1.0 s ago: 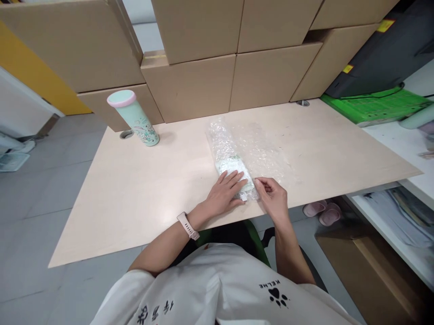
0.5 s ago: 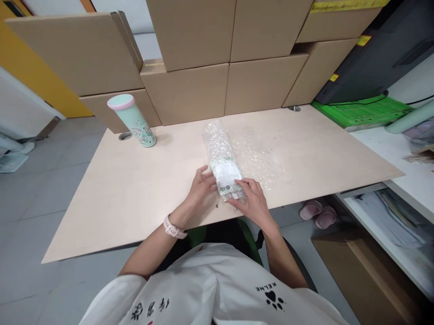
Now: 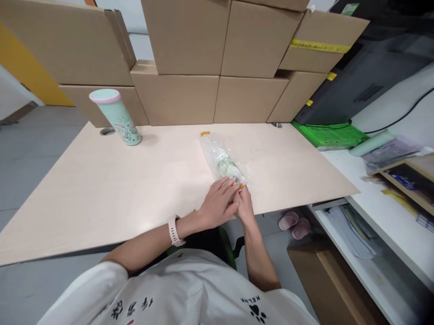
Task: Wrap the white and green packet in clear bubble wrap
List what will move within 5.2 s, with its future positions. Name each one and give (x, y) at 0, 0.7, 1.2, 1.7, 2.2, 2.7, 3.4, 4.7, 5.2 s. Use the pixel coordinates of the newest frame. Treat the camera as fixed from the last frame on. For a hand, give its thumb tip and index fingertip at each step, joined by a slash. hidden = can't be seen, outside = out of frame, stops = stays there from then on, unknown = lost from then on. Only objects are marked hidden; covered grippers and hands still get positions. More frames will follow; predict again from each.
white and green packet: (230, 174) (236, 175) (234, 178) (224, 196) (204, 175) (195, 176) (198, 176) (195, 185) (197, 188)
clear bubble wrap sheet: (225, 164) (232, 164) (232, 163) (219, 181) (203, 180) (193, 178) (196, 178) (213, 149) (218, 157)
left hand: (239, 204)/(242, 187) (242, 207)/(249, 190) (239, 204)/(245, 197) (224, 168)/(234, 166) (198, 176)/(197, 160) (194, 173)/(193, 155) (183, 172)/(184, 165) (183, 166)/(183, 163) (180, 174)/(181, 164)
right hand: (234, 184)/(231, 188) (258, 181)/(264, 179) (240, 181)/(249, 185) (231, 201)/(230, 187) (209, 183)/(213, 172) (193, 181)/(190, 166) (214, 175)/(216, 180) (261, 110)/(263, 117) (214, 177)/(215, 184)

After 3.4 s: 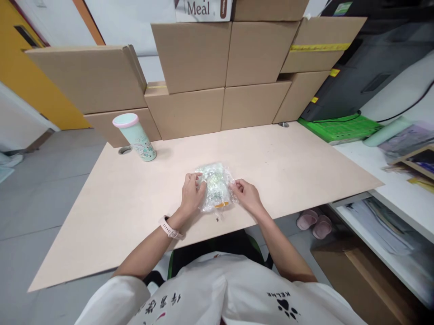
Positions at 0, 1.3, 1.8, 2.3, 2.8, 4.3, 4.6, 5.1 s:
white and green packet: (216, 184) (215, 194) (217, 195) (209, 186) (211, 190) (216, 190) stops
clear bubble wrap sheet: (216, 187) (232, 158) (235, 164) (240, 167) (245, 170) (245, 170) (253, 171) (255, 171)
left hand: (202, 181)/(201, 174) (201, 176)/(201, 173) (198, 184)/(198, 174) (190, 168)/(198, 168) (201, 181)/(200, 167) (197, 187)/(191, 174) (204, 200)/(188, 183) (204, 202)/(192, 184)
right hand: (232, 182)/(233, 186) (277, 117)/(279, 124) (232, 184)/(233, 190) (209, 193)/(204, 182) (224, 197)/(221, 183) (228, 195)/(218, 192) (228, 193)/(223, 184) (227, 191)/(223, 183)

